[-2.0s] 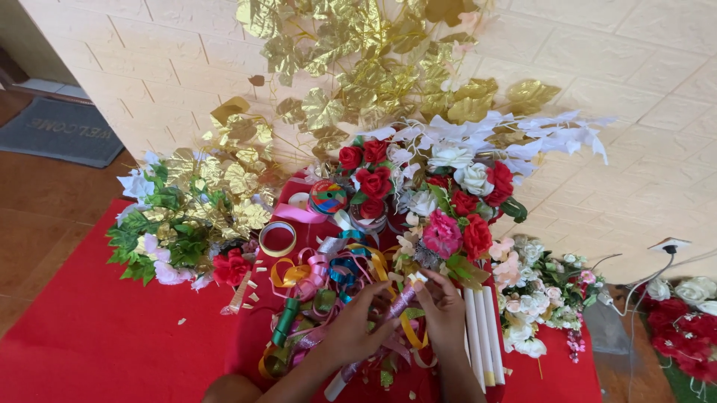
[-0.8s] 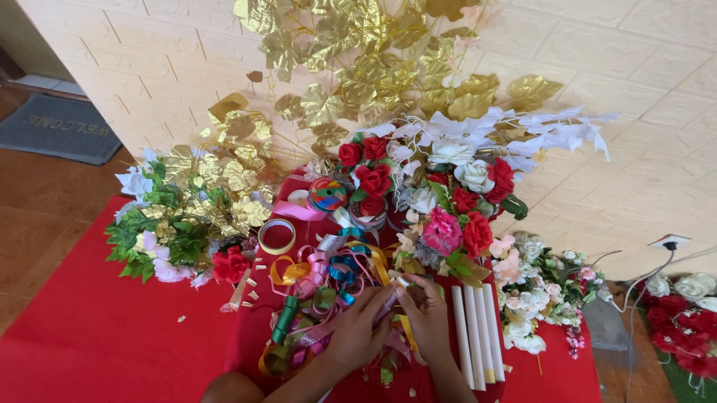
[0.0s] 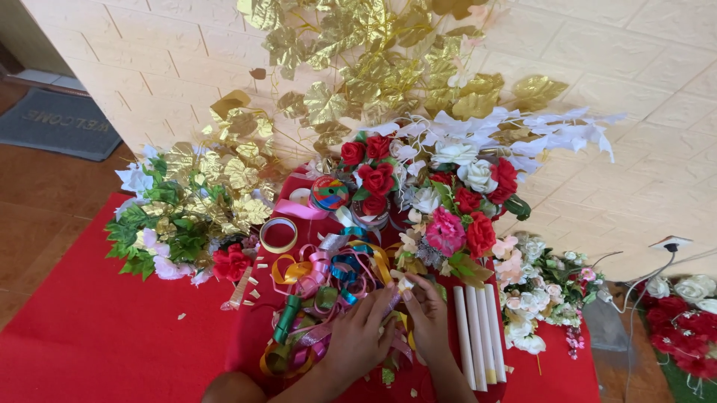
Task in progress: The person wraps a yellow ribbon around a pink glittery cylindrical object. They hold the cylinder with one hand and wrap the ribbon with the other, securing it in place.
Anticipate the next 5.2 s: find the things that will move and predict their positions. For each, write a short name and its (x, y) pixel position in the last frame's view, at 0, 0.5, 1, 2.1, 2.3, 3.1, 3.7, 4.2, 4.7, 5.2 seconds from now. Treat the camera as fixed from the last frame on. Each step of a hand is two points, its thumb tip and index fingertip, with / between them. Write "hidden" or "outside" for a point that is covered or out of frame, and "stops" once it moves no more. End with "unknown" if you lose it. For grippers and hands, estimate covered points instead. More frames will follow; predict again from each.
pink glittery cylinder: (365, 339) (363, 339) (323, 307) (338, 316) (347, 328) (347, 329) (349, 335) stops
yellow ribbon: (411, 330) (411, 330) (404, 316) (412, 333) (413, 342) (394, 343) (397, 349) (419, 345) stops
left hand: (396, 318)/(395, 285) (387, 314)/(394, 287) (344, 275)/(326, 239) (358, 280)/(350, 263) (367, 287)/(371, 282) (380, 298)/(377, 283) (384, 301)/(397, 294) (378, 308)/(397, 295) (387, 317)/(394, 309) (389, 317)/(390, 301)
right hand: (405, 292)/(404, 274) (404, 292)/(403, 272) (422, 287)/(411, 291) (401, 288)/(401, 277) (404, 288)/(403, 278) (376, 319)/(371, 306) (391, 302)/(393, 291) (423, 286)/(418, 286) (402, 293)/(409, 291) (402, 293)/(412, 286)

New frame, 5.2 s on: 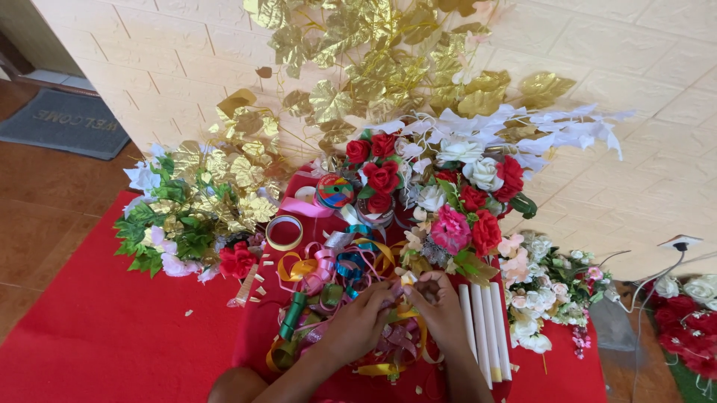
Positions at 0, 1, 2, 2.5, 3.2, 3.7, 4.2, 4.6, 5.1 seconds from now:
left hand: (393, 313)/(395, 298) (390, 313)/(403, 288) (386, 317)/(409, 294) (389, 318)/(407, 290) (393, 316)/(406, 286) (394, 316)/(406, 288) (393, 316)/(404, 290) (392, 315)/(405, 284) (392, 317)/(403, 278)

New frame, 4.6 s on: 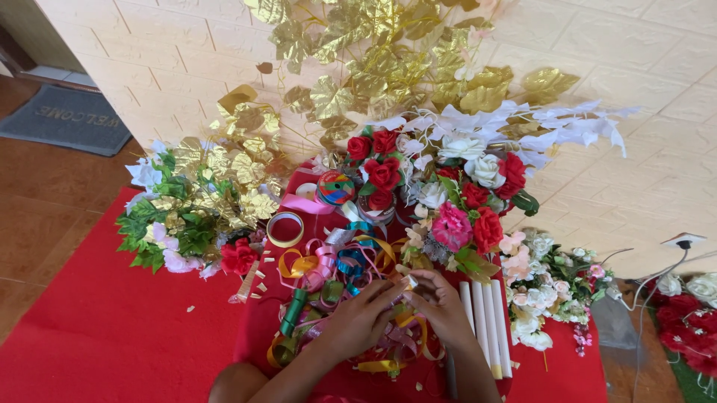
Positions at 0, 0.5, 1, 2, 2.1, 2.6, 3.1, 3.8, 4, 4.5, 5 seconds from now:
pink glittery cylinder: (357, 332) (354, 332) (354, 331) (351, 318) (351, 318) (353, 321) (352, 319) (367, 333) (365, 333) (369, 334) (380, 333)
left hand: (393, 312)/(407, 281) (393, 314)/(404, 275) (392, 314)/(402, 276) (387, 303)/(400, 282) (390, 302)/(400, 284) (385, 308)/(396, 284) (389, 301)/(390, 272) (393, 301)/(394, 287) (392, 300)/(390, 286) (393, 303)/(393, 289) (393, 303)/(399, 292)
right hand: (407, 294)/(407, 274) (404, 296)/(405, 275) (405, 297)/(406, 277) (406, 284)/(400, 272) (406, 284)/(401, 277) (406, 283)/(399, 273) (407, 290)/(402, 291) (410, 289)/(406, 290) (414, 291)/(408, 292) (412, 291)/(409, 288) (412, 291)/(409, 294)

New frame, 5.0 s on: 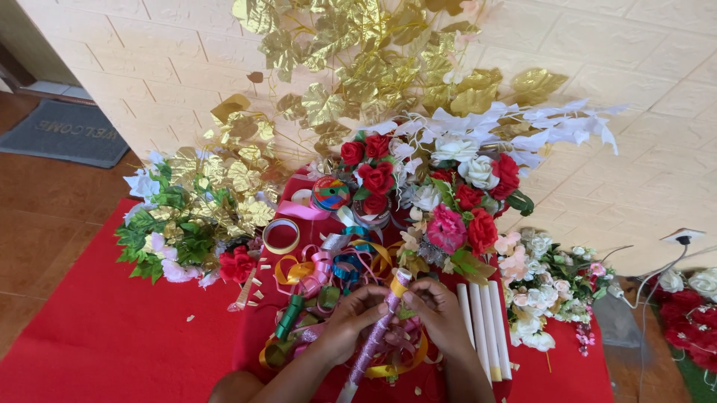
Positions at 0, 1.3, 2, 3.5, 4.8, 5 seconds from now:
pink glittery cylinder: (374, 338) (363, 333) (368, 333) (360, 339) stops
yellow ribbon: (422, 349) (418, 347) (419, 348) (415, 351) (403, 337) (403, 337)
left hand: (387, 308)/(393, 296) (383, 299)/(380, 286) (384, 303)/(389, 294) (388, 301)/(390, 317) stops
right hand: (406, 295)/(403, 298) (405, 296)/(402, 297) (401, 293)/(399, 297) (392, 304)/(397, 297) (401, 285)/(397, 278) (396, 294)/(395, 275)

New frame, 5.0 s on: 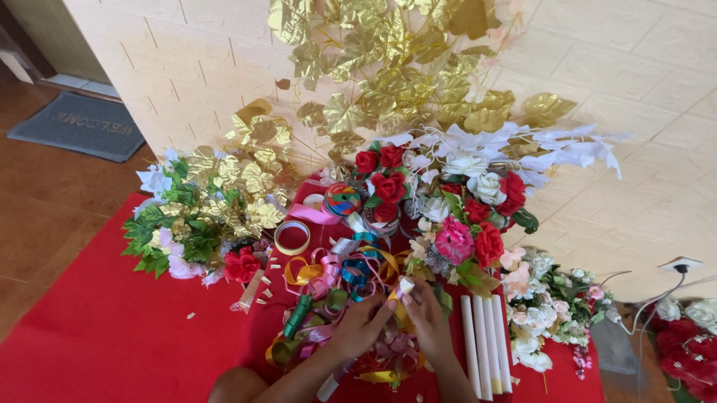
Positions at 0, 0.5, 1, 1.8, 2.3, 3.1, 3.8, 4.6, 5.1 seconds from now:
pink glittery cylinder: (364, 339) (330, 359) (310, 395) outside outside outside outside outside outside
yellow ribbon: (410, 339) (394, 335) (389, 346) (398, 386) (389, 396) outside outside outside outside
left hand: (395, 302)/(398, 317) (345, 300)/(356, 321) (310, 329)/(330, 352) (332, 387)/(337, 372) (326, 391)/(321, 377) outside outside outside/(305, 402) outside/(293, 398)
right hand: (405, 297)/(404, 280) (394, 338)/(389, 345) (423, 360)/(418, 368) outside outside outside outside outside unknown

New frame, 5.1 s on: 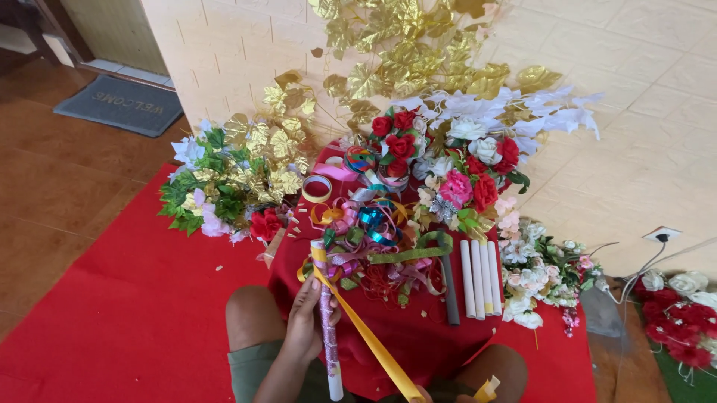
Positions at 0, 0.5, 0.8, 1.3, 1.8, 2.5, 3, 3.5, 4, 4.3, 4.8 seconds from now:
pink glittery cylinder: (327, 319) (324, 318) (324, 320) (361, 344) (369, 347) (372, 347) (372, 346) (367, 345) (366, 345) (371, 349) (377, 350)
yellow ribbon: (385, 327) (378, 350) (379, 288) (374, 307) (389, 317) stops
left hand: (319, 283)/(328, 276) (314, 282)/(323, 274) (316, 287)/(325, 269) (370, 314)/(377, 293) (377, 319)/(386, 301) (386, 326)/(387, 314) (387, 327)/(388, 316) (384, 327)/(380, 310) (385, 327)/(379, 309) (386, 332)/(384, 312) (387, 334)/(389, 321)

